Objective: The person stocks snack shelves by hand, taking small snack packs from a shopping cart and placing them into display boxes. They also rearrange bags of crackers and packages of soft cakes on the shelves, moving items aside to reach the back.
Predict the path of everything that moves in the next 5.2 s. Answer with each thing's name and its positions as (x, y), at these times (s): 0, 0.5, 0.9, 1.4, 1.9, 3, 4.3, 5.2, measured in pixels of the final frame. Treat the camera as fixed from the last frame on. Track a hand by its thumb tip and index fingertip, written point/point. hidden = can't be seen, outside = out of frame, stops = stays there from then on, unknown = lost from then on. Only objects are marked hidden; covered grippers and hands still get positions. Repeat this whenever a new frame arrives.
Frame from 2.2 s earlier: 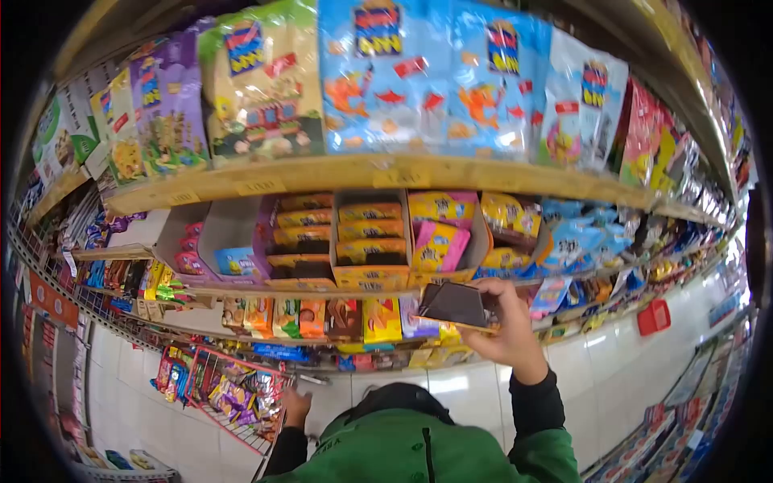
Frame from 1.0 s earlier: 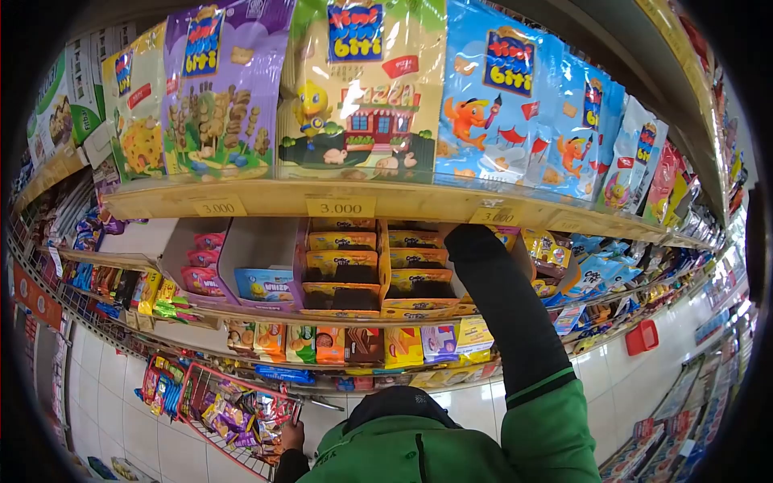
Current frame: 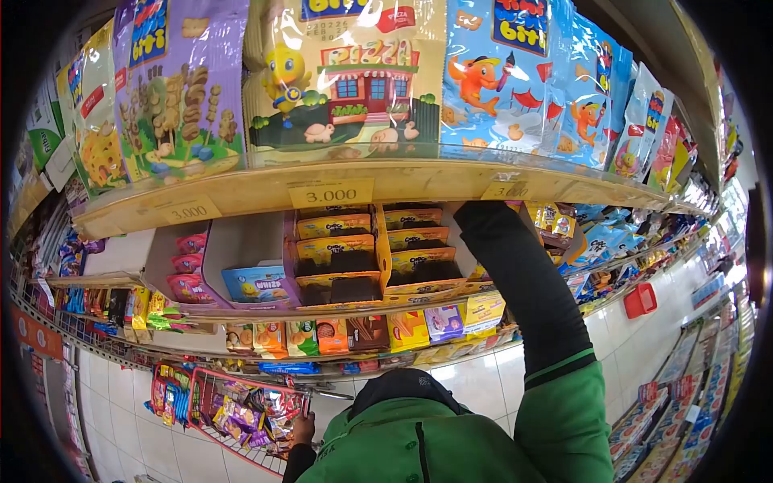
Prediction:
red shopping cart: (248, 414) (249, 415) (260, 417) (318, 438) (346, 435) (392, 419) (392, 419) (341, 432)
pink and yellow snack pack: (487, 256) (487, 256) (487, 256) (487, 256) (490, 255) (524, 349) (485, 263) (479, 261)
left hand: (312, 414)/(308, 417) (318, 422)/(311, 422) (330, 429)/(322, 430) (391, 429)/(366, 422) (418, 419)/(404, 412) (535, 360)/(538, 330) (463, 277)/(475, 255) (395, 453)/(383, 455)
right hand: (427, 171)/(420, 158) (552, 269)/(544, 252) (601, 315)/(602, 298) (583, 280)/(581, 272) (523, 236)/(520, 227) (553, 352)/(554, 331) (527, 254)/(507, 243) (516, 262)/(496, 257)

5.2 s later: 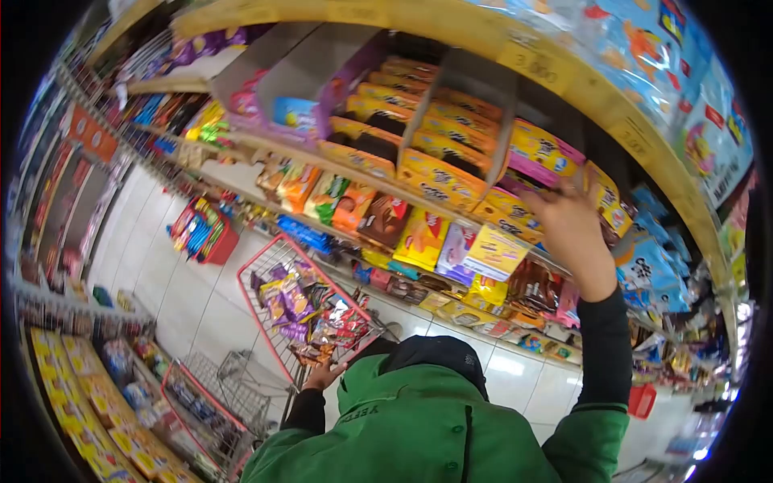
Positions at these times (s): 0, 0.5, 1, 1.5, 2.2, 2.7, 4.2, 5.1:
red shopping cart: (308, 312) (303, 322) (275, 295) (274, 288) stops
pink and yellow snack pack: (543, 150) (543, 150) (543, 150) (543, 150) (543, 150) (551, 147) (386, 254) (441, 327)
pink and yellow snack pack: (517, 181) (517, 181) (517, 181) (517, 181) (517, 181) (517, 181) (531, 164) (528, 176)
left hand: (342, 365)/(333, 362) (346, 370)/(341, 363) (316, 340)/(311, 345) (358, 269)/(353, 276) (540, 250)/(566, 222) (540, 233)/(558, 197) (384, 253)/(385, 227) (427, 356)/(443, 303)
right hand: (549, 212)/(529, 194) (549, 214)/(530, 194) (550, 211)/(539, 183) (563, 208)/(562, 192) (585, 141)/(591, 126) (589, 151)/(599, 135) (546, 171)/(544, 142) (478, 355)/(483, 336)

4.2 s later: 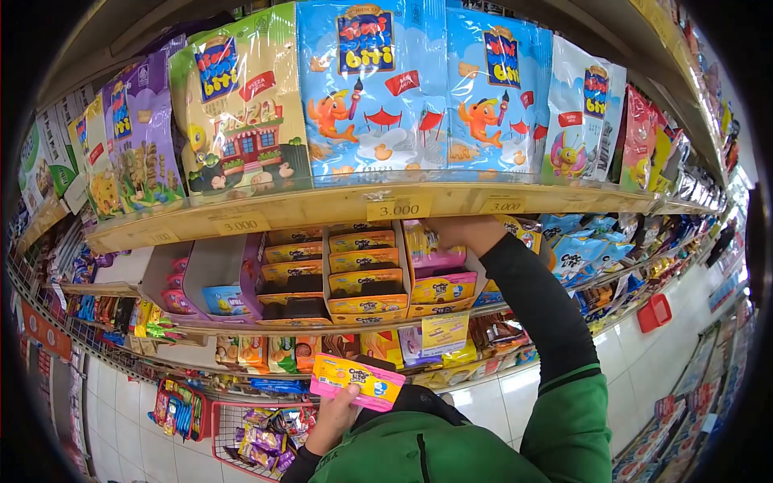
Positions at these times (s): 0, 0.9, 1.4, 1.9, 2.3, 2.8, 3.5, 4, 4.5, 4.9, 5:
pink and yellow snack pack: (358, 382) (433, 413) (515, 457) (490, 479) (490, 475) (509, 467) outside (292, 476) outside stops
pink and yellow snack pack: (432, 248) (435, 259) (435, 259) (435, 259) (435, 259) (435, 259) (435, 259) (426, 260) (429, 259) (435, 272) (435, 273)
left hand: (355, 387)/(345, 364) (435, 439)/(423, 395) (531, 473)/(513, 444) outside/(485, 470) outside/(465, 470) (522, 478)/(497, 462) outside outside/(282, 467) outside/(255, 476) outside/(258, 473) outside/(260, 472)
right hand: (447, 246)/(434, 223) (470, 420)/(465, 406) (545, 457)/(540, 446) (529, 482)/(514, 467) (528, 480)/(516, 464) (540, 471)/(532, 461) (534, 331)/(532, 306) (435, 239)/(433, 237) (435, 254)/(430, 240) (440, 269)/(441, 261) (441, 271)/(440, 263)

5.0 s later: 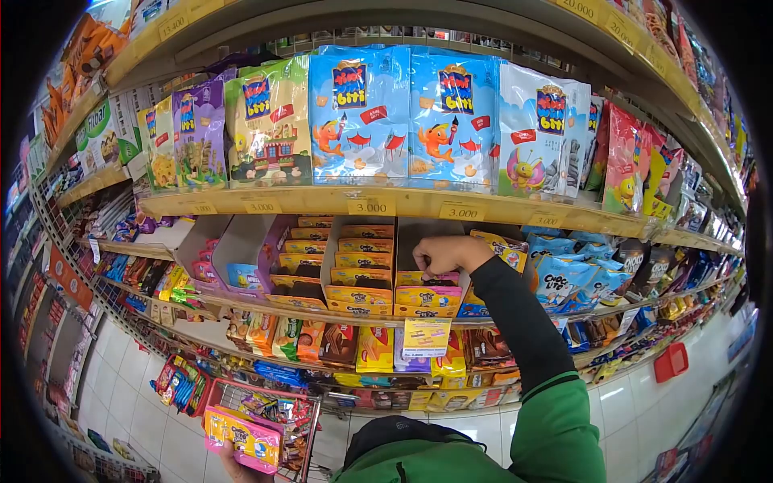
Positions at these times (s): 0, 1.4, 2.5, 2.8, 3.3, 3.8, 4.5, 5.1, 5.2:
pink and yellow snack pack: (243, 438) (287, 395) (250, 397) (235, 409) (233, 409) (234, 405) (221, 401) stops
pink and yellow snack pack: hidden (327, 401) (445, 273) (431, 221) (424, 254) (421, 259) (413, 259) stops
left hand: (223, 441)/(231, 418) (268, 393)/(285, 380) (243, 404)/(241, 382) (235, 420)/(222, 396) (236, 417)/(219, 396) (236, 412)/(220, 394) (223, 410)/(210, 394) (231, 399)/(204, 390) (237, 401)/(212, 389)
right hand: (427, 277)/(428, 270) (398, 306)/(395, 292) (437, 303)/(450, 270) (450, 236)/(452, 208) (433, 253)/(421, 244) (434, 259)/(422, 255) (439, 276)/(439, 268) (447, 294)/(443, 289) (453, 301)/(446, 295)

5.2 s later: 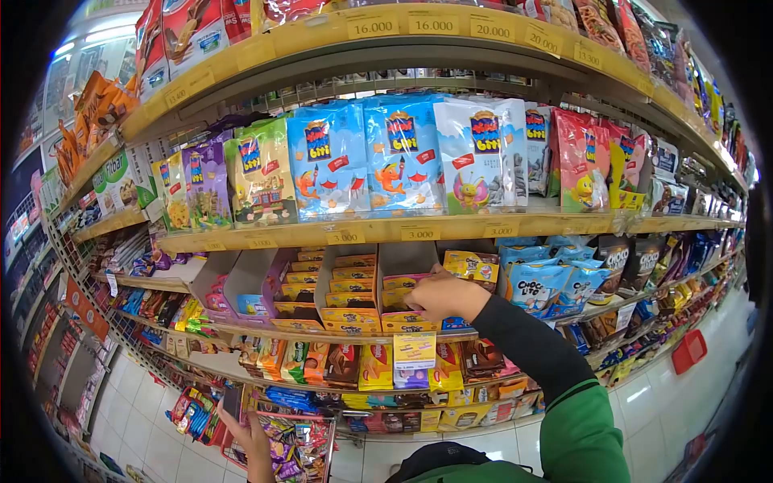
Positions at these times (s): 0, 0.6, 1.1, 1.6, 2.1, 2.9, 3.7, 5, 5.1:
pink and yellow snack pack: (236, 407) (283, 421) (284, 416) (273, 415) (261, 410) (257, 404) (261, 409) (441, 410) (452, 412)
left hand: (245, 409)/(224, 399) (294, 427)/(276, 410) (289, 420)/(272, 406) (282, 423)/(265, 405) (270, 414)/(259, 404) (266, 407)/(255, 395) (272, 413)/(259, 400) (437, 410)/(428, 398) (448, 412)/(437, 397)
right hand: (431, 313)/(424, 309) (422, 299)/(412, 298) (417, 292)/(414, 288) (411, 291)/(405, 289) (408, 281)/(408, 278) (405, 283)/(404, 278) (411, 277)/(407, 278) (451, 419)/(445, 396) (456, 420)/(451, 399)

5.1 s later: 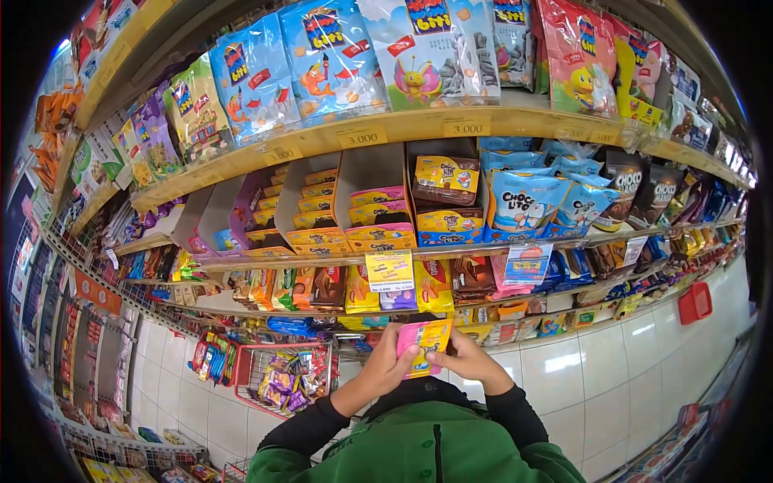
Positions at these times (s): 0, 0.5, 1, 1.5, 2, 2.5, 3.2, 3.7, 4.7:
pink and yellow snack pack: (424, 347) (461, 337) (465, 333) (454, 309) (358, 198) (364, 169) (367, 167) (374, 187) (377, 182)
left hand: (416, 347)/(408, 328) (383, 232)/(381, 205) (402, 201)/(387, 185) (400, 202)/(387, 190) (407, 205)/(399, 186) (395, 204)/(383, 195) (391, 205)/(376, 194) (314, 238)/(312, 213) (305, 289)/(302, 271)
right hand: (429, 356)/(426, 330) (462, 348)/(464, 324) (464, 342)/(470, 320) (453, 315)/(462, 286) (390, 202)/(376, 166) (379, 167)/(385, 141) (382, 172)/(380, 156) (387, 178)/(385, 172) (404, 151)/(405, 144)

